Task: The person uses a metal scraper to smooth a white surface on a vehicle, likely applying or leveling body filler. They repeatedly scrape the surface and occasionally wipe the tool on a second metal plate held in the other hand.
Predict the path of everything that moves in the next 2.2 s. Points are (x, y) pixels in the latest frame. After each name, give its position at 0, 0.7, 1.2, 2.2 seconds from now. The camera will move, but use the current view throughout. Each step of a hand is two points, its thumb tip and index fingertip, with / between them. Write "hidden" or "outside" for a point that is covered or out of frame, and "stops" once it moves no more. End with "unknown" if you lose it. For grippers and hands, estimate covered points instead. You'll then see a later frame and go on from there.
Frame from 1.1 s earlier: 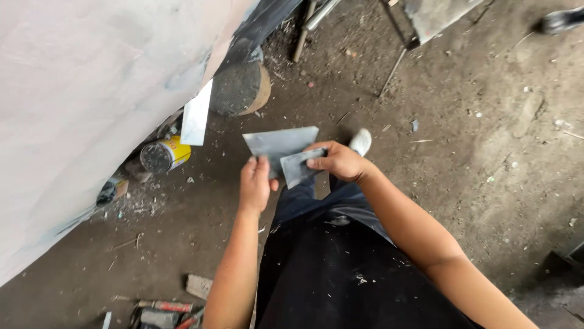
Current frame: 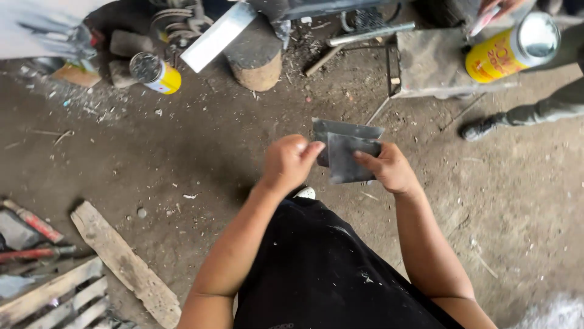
large metal scraper plate: (345, 139) (295, 133) (270, 136) (277, 144)
small metal scraper: (352, 159) (294, 168) (276, 156) (292, 156)
left hand: (323, 153)/(305, 153) (299, 149)/(305, 136) (314, 166)/(288, 134) (277, 145)/(276, 121)
right hand: (356, 156)/(351, 151) (328, 156)/(309, 148) (313, 144)/(294, 140) (291, 170)/(281, 150)

